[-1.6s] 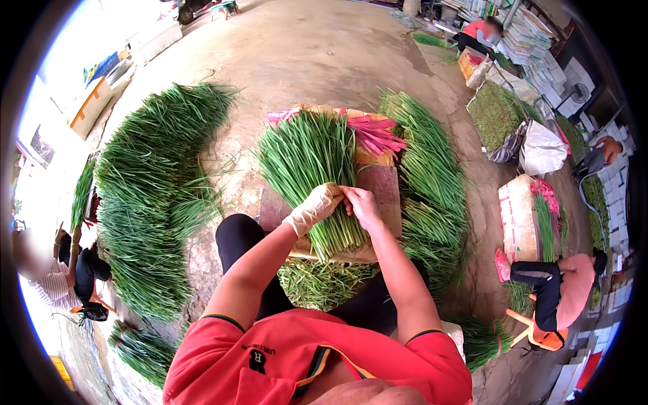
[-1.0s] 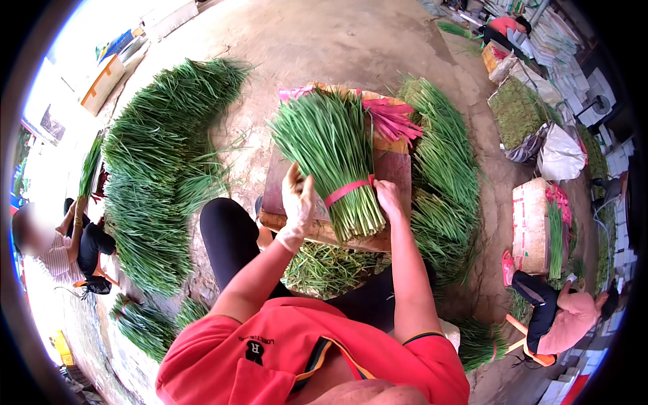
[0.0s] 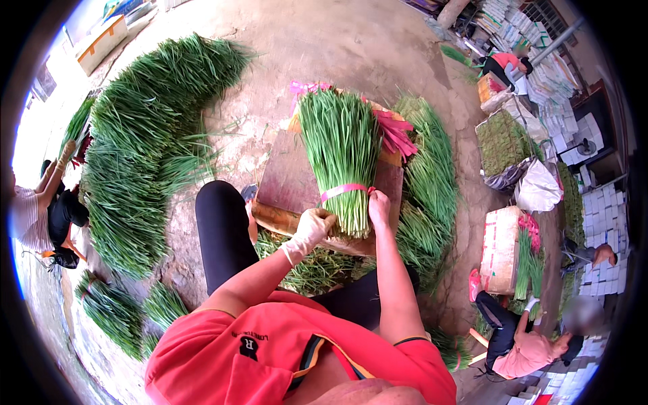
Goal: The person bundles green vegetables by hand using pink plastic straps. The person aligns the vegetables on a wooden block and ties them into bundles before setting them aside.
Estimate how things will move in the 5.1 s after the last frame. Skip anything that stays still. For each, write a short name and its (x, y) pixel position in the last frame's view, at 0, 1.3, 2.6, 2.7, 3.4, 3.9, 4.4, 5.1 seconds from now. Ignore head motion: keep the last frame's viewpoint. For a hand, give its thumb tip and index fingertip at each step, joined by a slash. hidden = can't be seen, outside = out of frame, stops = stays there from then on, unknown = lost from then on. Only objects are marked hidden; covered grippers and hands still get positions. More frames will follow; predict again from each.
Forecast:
bundle of green chives: (342, 160) (340, 152) (363, 104) (365, 100) (350, 106) (323, 157) (332, 156) (332, 160)
pink plastic strap: (346, 188) (352, 183) (346, 179) (348, 175) (341, 187) (327, 191) (337, 191) (336, 186)
left hand: (333, 214)/(331, 220) (356, 184)/(346, 177) (348, 176)/(339, 137) (349, 178)/(337, 133) (348, 187)/(335, 147) (326, 192)/(311, 178) (350, 216)/(301, 179) (316, 209)/(313, 211)
right hand: (372, 186)/(369, 195) (361, 179)/(358, 188) (368, 172)/(368, 177) (368, 170)/(368, 173) (369, 170)/(366, 166) (349, 189)/(349, 195) (357, 188)/(356, 193) (363, 183)/(363, 189)

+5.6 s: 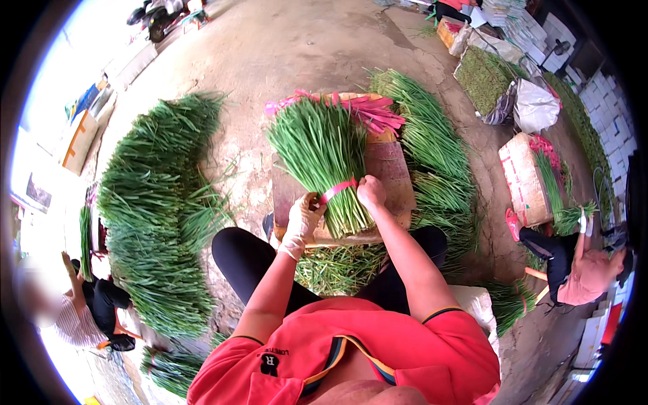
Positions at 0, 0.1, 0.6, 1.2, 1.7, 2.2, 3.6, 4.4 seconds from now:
left hand: (323, 206)/(316, 192) (322, 204)/(315, 192) (333, 190)/(321, 181) (344, 182)/(335, 184) (336, 188)/(333, 187) (346, 187)/(342, 187) (329, 224)/(324, 224) (317, 235)/(304, 220)
right hand: (363, 176)/(365, 183) (362, 177)/(363, 183) (356, 178)/(355, 185) (356, 171)/(360, 180) (359, 197)/(361, 191) (360, 190)/(363, 187) (370, 171)/(370, 180) (370, 170)/(369, 177)

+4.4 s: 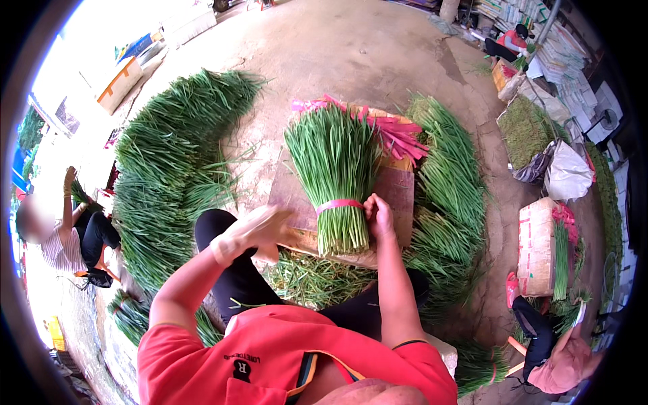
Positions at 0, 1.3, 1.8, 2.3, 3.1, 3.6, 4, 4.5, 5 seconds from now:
pink plastic strap: (340, 202) (357, 213) (359, 215) hidden hidden (356, 218) stops
left hand: (299, 240)/(292, 221) (356, 203)/(350, 215) (361, 201)/(354, 214) (365, 205)/(361, 201) (371, 224)/(369, 224) (357, 193)/(354, 208) (357, 194)/(354, 209) (359, 198)/(355, 212) (361, 199)/(357, 214)
right hand: (377, 192)/(375, 200) (371, 199)/(368, 208) (383, 202)/(382, 211) (321, 211)/(325, 213) (333, 200)/(332, 199) (364, 221)/(365, 220) (358, 222)/(359, 218) (360, 220)/(362, 215) (362, 219)/(365, 212)

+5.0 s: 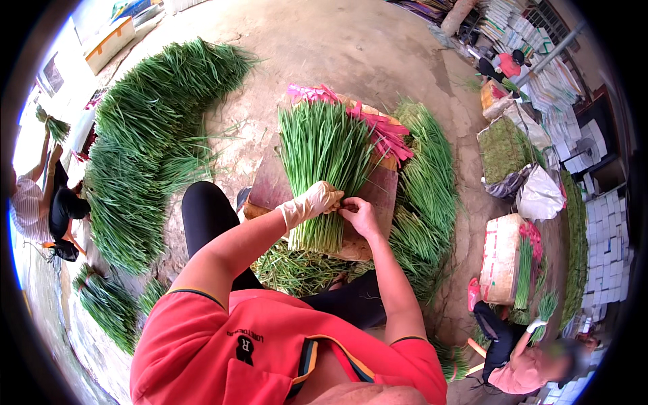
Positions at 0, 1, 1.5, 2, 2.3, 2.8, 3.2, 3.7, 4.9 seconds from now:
pink plastic strap: (339, 207) (338, 200) (327, 197) (330, 198) (328, 198) (334, 200) (322, 201) (348, 198) (332, 209)
left hand: (344, 190)/(338, 203) (332, 190)/(353, 173) (333, 184)/(340, 153) (335, 189)/(341, 163) (335, 190)/(341, 165) (342, 188)/(348, 165) (323, 177)/(333, 154) (347, 199)/(350, 201) (333, 201)/(334, 200)
right hand: (340, 210)/(344, 203) (344, 202)/(347, 203) (336, 202)/(338, 206) (339, 199)/(342, 200) (333, 198)/(331, 196) (343, 194)/(338, 193) (351, 201)/(348, 188) (355, 205)/(357, 206) (335, 205)/(336, 205)

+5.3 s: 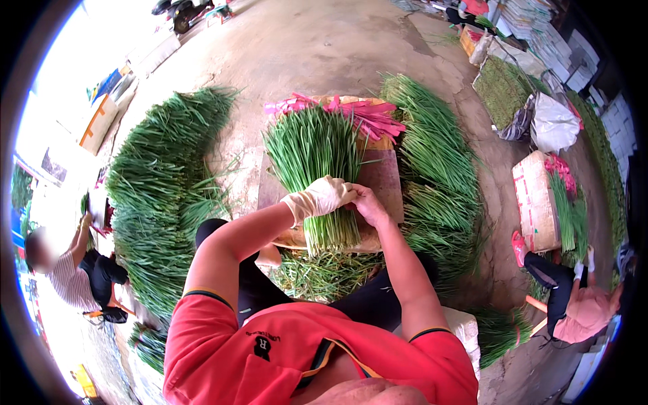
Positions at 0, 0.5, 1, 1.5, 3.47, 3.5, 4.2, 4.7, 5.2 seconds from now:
bundle of green chives: (319, 170) (322, 164) (317, 170) (318, 172) (330, 178) stops
pink plastic strap: (341, 201) (339, 192) (332, 197) (329, 206) (334, 213) (332, 214) (328, 218) (328, 217) (331, 224)
left hand: (346, 197)/(351, 193) (333, 195)/(331, 194) (326, 201)/(329, 200) (320, 206)/(322, 211) (314, 221)/(312, 199) (314, 222)/(312, 200) (316, 224)/(313, 215) (313, 209)/(305, 204) (321, 177)/(315, 173)
right hand: (345, 192)/(341, 190) (340, 192)/(341, 190) (339, 188)/(338, 194) (334, 191)/(336, 196) (352, 213)/(360, 201) (352, 214)/(357, 203) (344, 219)/(342, 210) (342, 210)/(354, 207) (327, 191)/(340, 175)

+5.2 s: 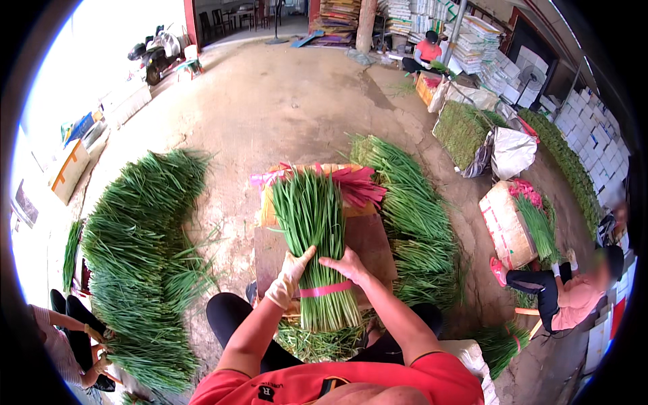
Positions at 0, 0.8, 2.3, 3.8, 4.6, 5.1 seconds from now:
bundle of green chives: (316, 243) (308, 193) (330, 193) stops
pink plastic strap: (326, 290) (307, 272) (324, 273) stops
left hand: (310, 247)/(301, 243) (315, 252)/(285, 210) (331, 250)/(294, 210) stops
right hand: (320, 260)/(326, 242) (331, 267)/(335, 244) (319, 116)/(321, 111) (297, 117)/(302, 118) (284, 86)/(289, 89) (365, 101)/(364, 100)

